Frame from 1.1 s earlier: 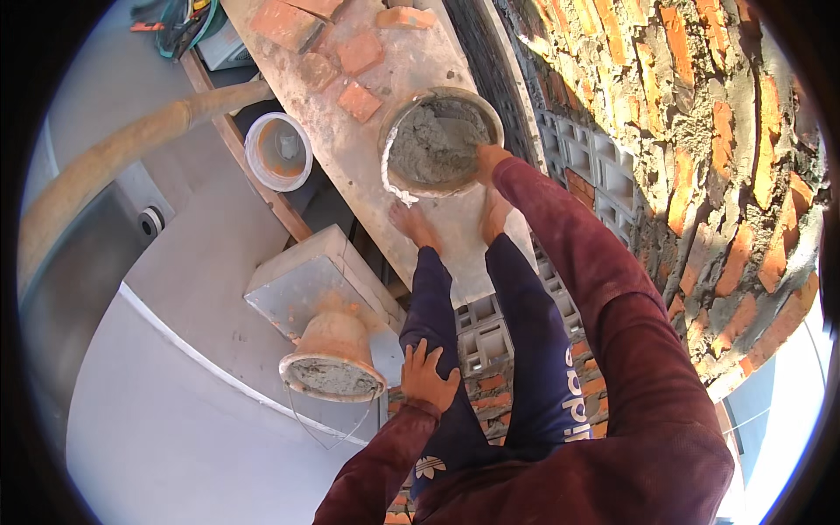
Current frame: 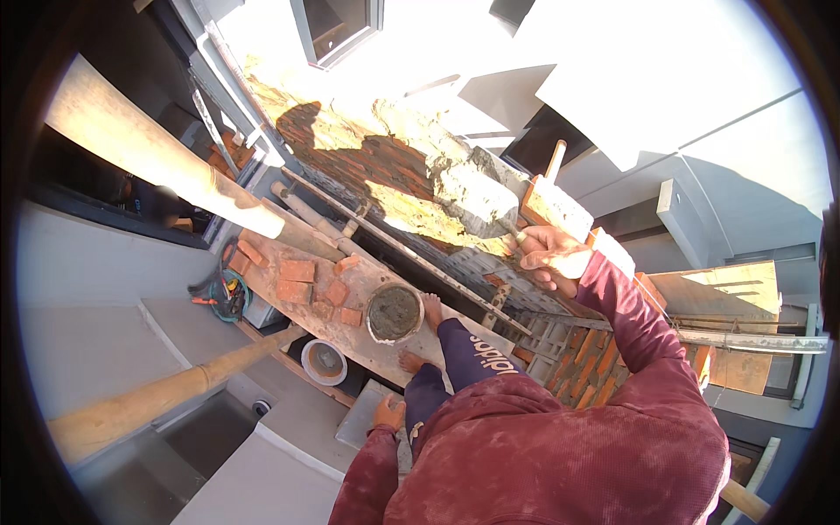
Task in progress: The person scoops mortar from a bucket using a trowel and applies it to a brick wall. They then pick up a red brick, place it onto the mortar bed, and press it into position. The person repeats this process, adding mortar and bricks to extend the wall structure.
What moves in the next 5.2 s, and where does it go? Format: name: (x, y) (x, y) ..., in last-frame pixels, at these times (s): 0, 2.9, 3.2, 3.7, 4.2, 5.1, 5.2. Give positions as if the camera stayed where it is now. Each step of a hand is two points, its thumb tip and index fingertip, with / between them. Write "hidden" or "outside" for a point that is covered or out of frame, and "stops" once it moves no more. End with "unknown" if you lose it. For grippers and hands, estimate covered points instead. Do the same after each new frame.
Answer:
metal trowel with wooden handle: (483, 203) (447, 196) (455, 196) (513, 259) (423, 313) (407, 307) (401, 305)
right hand: (526, 263)/(517, 253) (449, 237)/(457, 234) (460, 237)/(466, 234) (509, 297)/(514, 296) (456, 330)/(452, 320) (436, 322)/(427, 309) (429, 319)/(419, 306)

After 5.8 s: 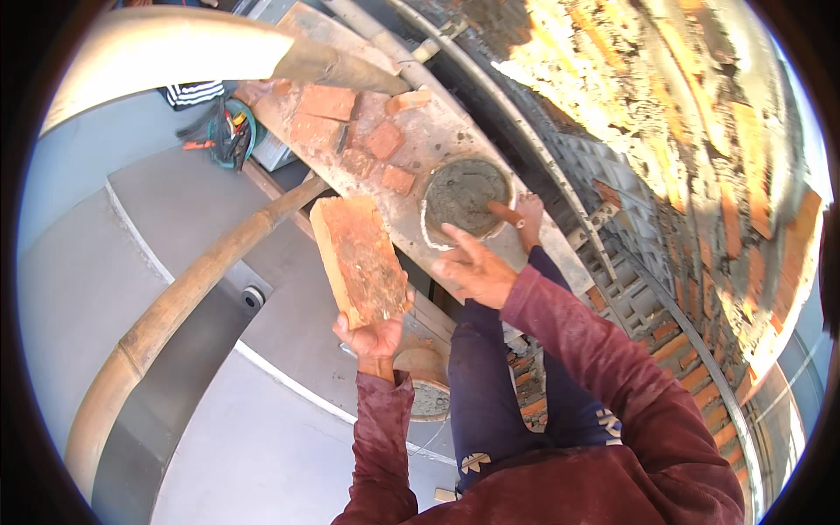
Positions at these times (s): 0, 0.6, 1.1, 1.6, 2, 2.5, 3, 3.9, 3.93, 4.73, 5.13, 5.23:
metal trowel with wooden handle: (486, 205) (486, 205) (486, 205) (486, 205) (486, 205) (486, 205) (486, 205) (504, 224) (533, 233) hidden hidden hidden
mortar-stained red brick: (360, 260) hidden (785, 97) (773, 74) (774, 77) (770, 78) (776, 88) stops
left hand: (340, 314)/(362, 263) (634, 496)/(641, 364) (484, 426)/(465, 380) (495, 419)/(475, 377) (497, 412)/(475, 370) (481, 420)/(460, 379) (493, 419)/(473, 378) (482, 403)/(462, 374) (480, 388)/(462, 361) (774, 117)/(745, 124) stops

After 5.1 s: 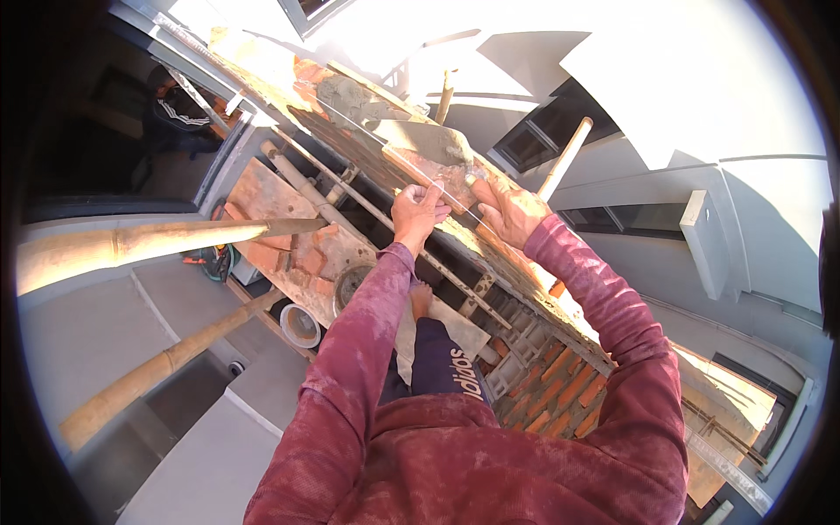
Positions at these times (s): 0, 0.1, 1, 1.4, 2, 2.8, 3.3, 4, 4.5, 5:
metal trowel with wooden handle: (433, 144) (428, 135) (423, 140) (429, 118) (480, 263) (488, 179) (487, 292) (465, 261) (503, 313) (482, 129)
left hand: (438, 180)/(433, 194) (438, 182)/(433, 195) (438, 185)/(434, 198) (429, 200)/(425, 215) (309, 394)/(305, 393) (408, 230)/(422, 181) (404, 202)/(435, 177) (397, 204)/(438, 178) (398, 215)/(438, 181) (407, 221)/(440, 178)
right hand: (482, 207)/(493, 189) (482, 204)/(494, 183) (476, 199)/(487, 178) (496, 215)/(501, 185) (473, 299)/(483, 298) (508, 232)/(514, 222) (508, 345)/(515, 337) (462, 293)/(470, 289) (490, 356)/(502, 355) (500, 194)/(501, 181)

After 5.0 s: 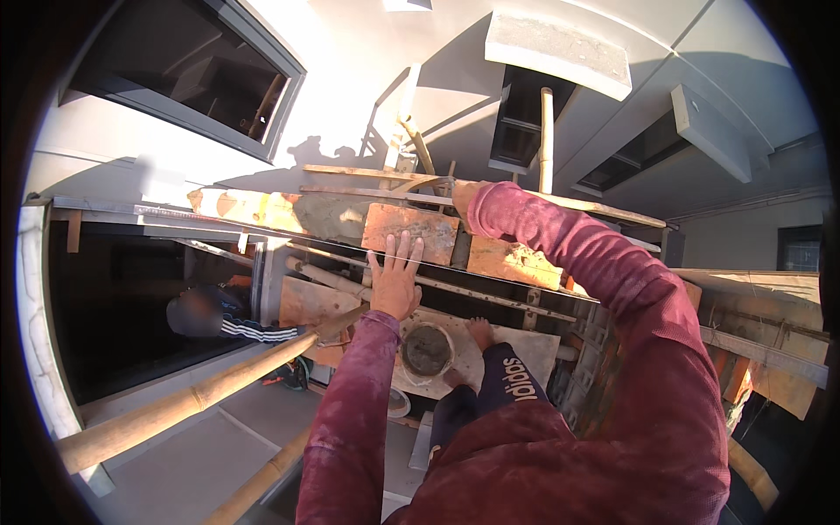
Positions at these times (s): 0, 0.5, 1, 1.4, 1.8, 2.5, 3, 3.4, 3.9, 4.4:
metal trowel with wooden handle: (427, 185) (464, 210) (513, 216) (439, 333) (428, 357) (449, 337) (446, 343) (442, 354) (424, 374) (278, 269)
left hand: (413, 288)/(419, 242) (416, 278)/(424, 240) (424, 280)/(424, 246) (456, 428)/(447, 418) (485, 438)/(467, 429) (490, 421)/(480, 419) (483, 428)/(473, 424) (473, 428)/(463, 422) (463, 432)/(453, 426) (420, 449)/(416, 444)
right hand: (477, 227)/(473, 213) (507, 251)/(511, 246) (580, 254)/(583, 237) (491, 367)/(495, 346) (456, 362)/(457, 351) (459, 339)/(458, 335) (468, 352)/(465, 345) (469, 360)/(464, 356) (459, 384)/(455, 378) (325, 289)/(324, 281)

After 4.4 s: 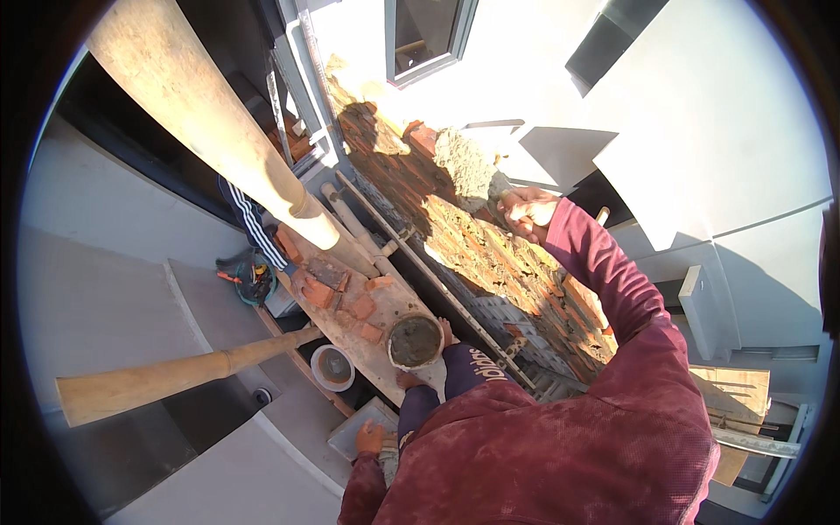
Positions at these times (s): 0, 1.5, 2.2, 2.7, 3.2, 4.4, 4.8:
metal trowel with wooden handle: (472, 171) (483, 166) (493, 168) (478, 158) (514, 180) (465, 195) (465, 288)
left hand: (379, 426)/(371, 420) (331, 367)/(312, 357) (235, 132)/(185, 144) (236, 129)/(181, 135) (241, 126)/(188, 129) (329, 266)/(283, 247) (440, 436)/(417, 424)
right hand: (508, 216)/(502, 211) (498, 175)/(508, 190) (514, 169)/(525, 186) (499, 180)/(499, 179) (536, 192)/(543, 203) (484, 225)/(487, 226) (488, 317)/(497, 313)

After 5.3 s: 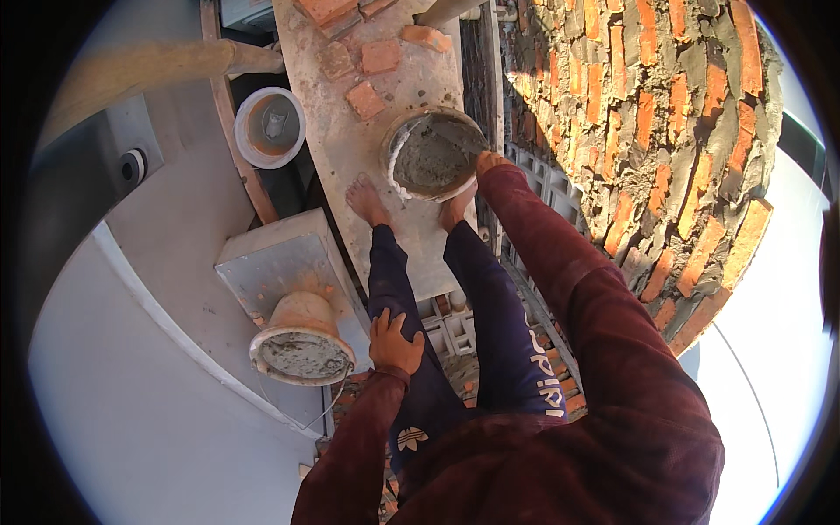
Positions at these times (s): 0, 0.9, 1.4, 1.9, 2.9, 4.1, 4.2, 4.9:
metal trowel with wooden handle: (462, 139) (435, 176) (573, 244) hidden hidden (442, 159) (442, 159) hidden
left hand: (417, 338)/(402, 319) (409, 341)/(398, 322) (389, 316)/(379, 291) (342, 320)/(323, 290) (405, 313)/(384, 284) (431, 336)/(414, 317) (431, 335)/(414, 317) (420, 334)/(404, 314)
right hand: (475, 175)/(479, 171) (462, 207)/(464, 202) (556, 301)/(563, 294) (797, 273)/(796, 265) (820, 254)/(808, 262) (310, 15)/outside (309, 14)/outside (313, 26)/outside

